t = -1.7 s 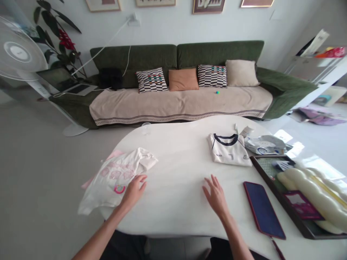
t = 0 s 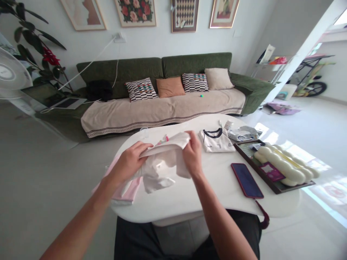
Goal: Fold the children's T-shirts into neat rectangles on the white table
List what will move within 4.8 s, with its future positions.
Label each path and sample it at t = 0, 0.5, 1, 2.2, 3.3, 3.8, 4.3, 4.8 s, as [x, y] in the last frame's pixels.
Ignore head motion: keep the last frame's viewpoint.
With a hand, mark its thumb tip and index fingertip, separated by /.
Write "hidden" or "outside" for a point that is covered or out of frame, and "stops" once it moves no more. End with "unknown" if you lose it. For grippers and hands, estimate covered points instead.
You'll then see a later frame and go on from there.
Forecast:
white T-shirt with pink print: [164, 159] [205, 156] [180, 180] [185, 182] [189, 181] [187, 181] [186, 178] [187, 175]
left hand: [149, 155]/[154, 149] [115, 136]/[117, 131] [138, 127]/[129, 134] [171, 177]/[171, 167] [174, 174]/[172, 163] [174, 174]/[173, 165] [160, 229]/[162, 211] [147, 212]/[152, 204]

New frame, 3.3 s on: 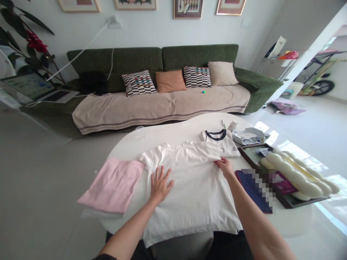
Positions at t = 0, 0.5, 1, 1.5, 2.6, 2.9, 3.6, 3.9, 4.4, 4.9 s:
white T-shirt with pink print: [189, 189] [187, 190] [185, 189] [187, 186] [194, 223] [200, 256] [178, 159] [177, 181] [178, 185] [181, 184]
left hand: [172, 182]/[170, 170] [171, 183]/[171, 172] [154, 250]/[156, 227] [139, 231]/[146, 220] unknown
right hand: [218, 156]/[219, 155] [246, 234]/[247, 231] [245, 221]/[242, 218] [256, 209]/[251, 202] unknown

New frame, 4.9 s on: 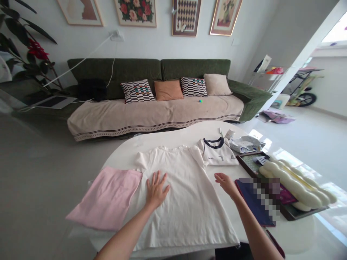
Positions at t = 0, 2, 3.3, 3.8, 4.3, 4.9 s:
right hand: [214, 175]/[213, 177] [209, 151]/[209, 153] [198, 146]/[197, 148] [183, 154]/[185, 148] [154, 161]/[154, 155] [176, 177]/[178, 166]

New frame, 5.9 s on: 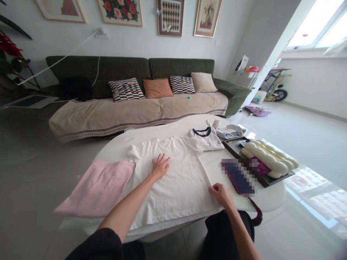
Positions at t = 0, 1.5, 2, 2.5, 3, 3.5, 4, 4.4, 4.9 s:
white T-shirt with pink print: [171, 179] [171, 180] [172, 180] [172, 180] [172, 181] [173, 181] [172, 179] [177, 179] [182, 179]
left hand: [168, 165]/[170, 159] [135, 242]/[150, 222] [129, 192]/[131, 187] [136, 147]/[135, 147] [137, 143]/[136, 143] [137, 154]/[134, 154] unknown
right hand: [211, 187]/[213, 191] [191, 205]/[193, 191] [139, 237]/[139, 230] [150, 223]/[145, 225] [138, 235]/[139, 225] [127, 235]/[128, 229] [137, 230]/[129, 223] [151, 216]/[145, 210] [169, 219]/[165, 204]

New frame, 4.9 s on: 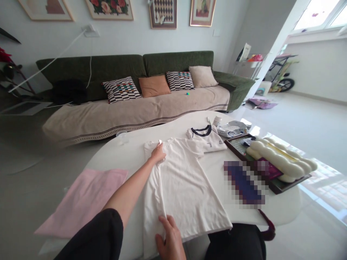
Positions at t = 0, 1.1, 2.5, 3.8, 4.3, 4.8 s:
white T-shirt with pink print: [179, 188] [179, 187] [167, 190] [169, 192] [169, 191] [168, 187]
left hand: [165, 155]/[165, 143] [170, 159]/[168, 150] [167, 147]/[167, 145] [182, 151]/[178, 140] [184, 150]/[178, 141] [170, 259]/[173, 223]
right hand: [164, 238]/[160, 219] [151, 240]/[149, 214] [196, 230]/[185, 217] [190, 249]/[185, 243] [196, 226]/[198, 224] [196, 229]/[196, 235]

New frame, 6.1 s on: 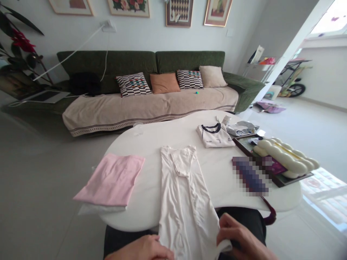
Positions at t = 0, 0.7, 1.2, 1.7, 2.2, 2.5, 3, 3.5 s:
white T-shirt with pink print: [184, 196] [182, 171] [180, 169] [181, 168] [182, 168] [181, 168] [182, 156] [186, 165]
left hand: outside [168, 155]/[168, 149] [168, 150]/[166, 147] [169, 184]/[168, 182] [180, 163]/[179, 154] [174, 158]/[173, 152] [167, 140]/[166, 138] [164, 186]/[172, 181]
right hand: [225, 246]/[217, 248] [190, 152]/[190, 153] [179, 154]/[179, 147] [174, 160]/[174, 151] [178, 165]/[178, 156] [185, 159]/[184, 152] [193, 138]/[194, 137] [214, 185]/[205, 172]

